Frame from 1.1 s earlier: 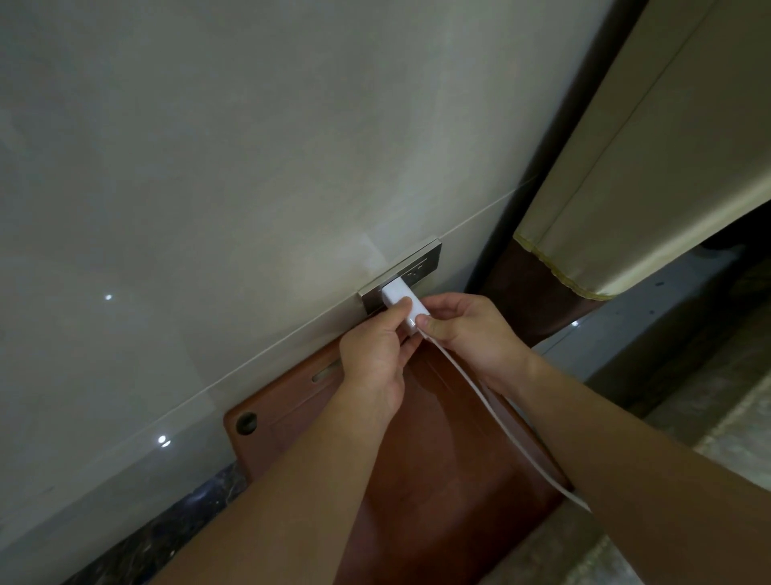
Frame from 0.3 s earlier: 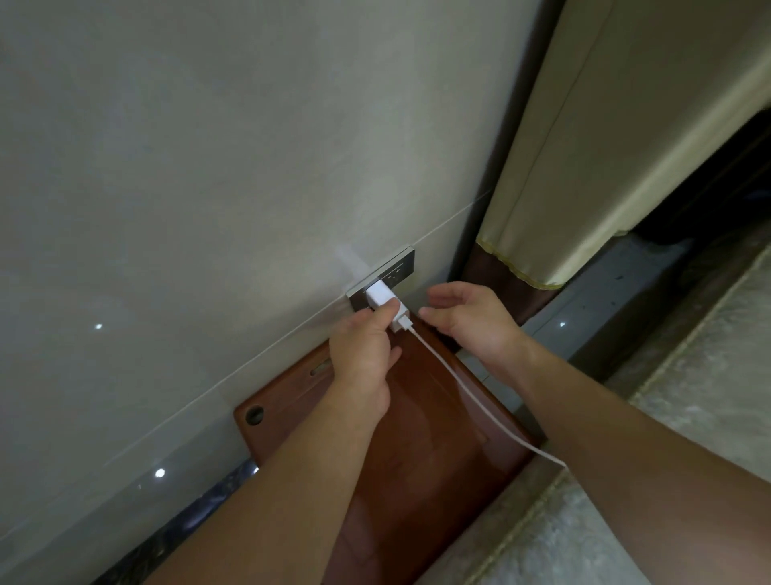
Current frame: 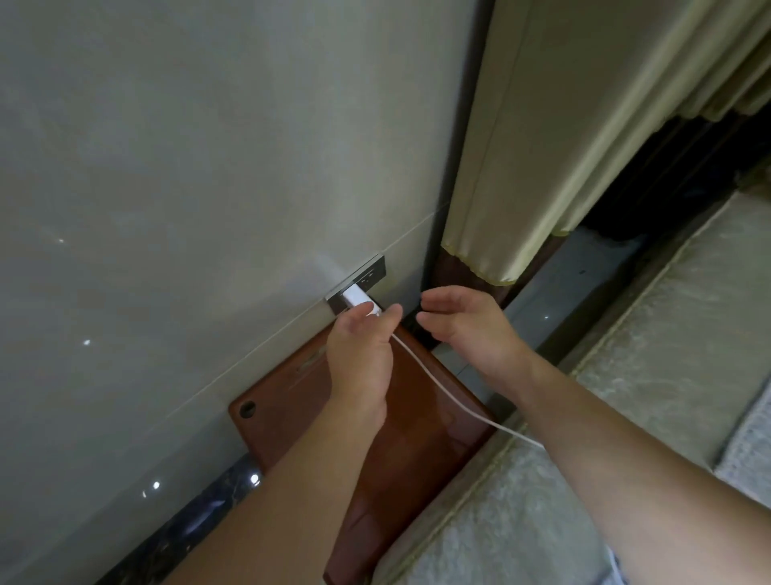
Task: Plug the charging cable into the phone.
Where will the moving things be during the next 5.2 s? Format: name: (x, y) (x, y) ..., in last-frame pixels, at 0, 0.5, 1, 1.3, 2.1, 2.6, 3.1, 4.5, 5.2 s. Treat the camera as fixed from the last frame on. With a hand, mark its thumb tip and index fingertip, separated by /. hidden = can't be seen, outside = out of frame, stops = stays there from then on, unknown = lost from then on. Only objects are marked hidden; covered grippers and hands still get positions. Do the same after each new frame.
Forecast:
white charging cable: (482, 419) (482, 419) (482, 419) (482, 419) (491, 391) (498, 402) (531, 415) (480, 509) (431, 499)
left hand: (400, 306)/(376, 301) (500, 362)/(466, 316) outside/(592, 518) outside outside/(642, 536) outside/(663, 561) outside outside outside
right hand: (418, 317)/(421, 295) (536, 356)/(538, 314) outside/(759, 531) outside (726, 583)/(718, 549) outside outside outside outside

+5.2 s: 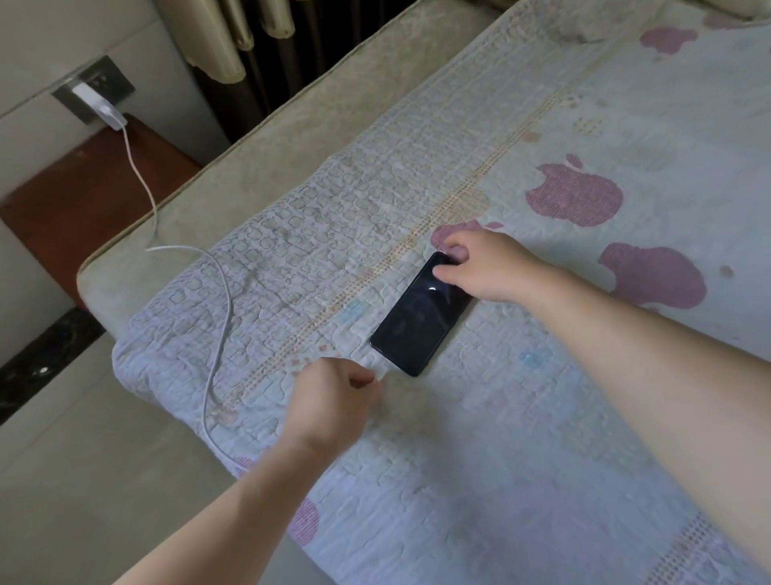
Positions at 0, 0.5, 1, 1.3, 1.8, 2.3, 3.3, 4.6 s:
left hand: (369, 384)/(347, 406) (372, 384)/(369, 400) (371, 385)/(374, 400) (370, 382)/(374, 399) (374, 377)/(375, 389) (372, 379)/(372, 390) (372, 372)/(367, 389) (375, 370)/(369, 373)
right hand: (435, 270)/(439, 261) (435, 248)/(428, 250) (434, 244)/(426, 241) (436, 246)/(425, 246) (434, 248)/(423, 249) (437, 250)/(425, 253) (442, 257)/(426, 247) (457, 266)/(441, 243)

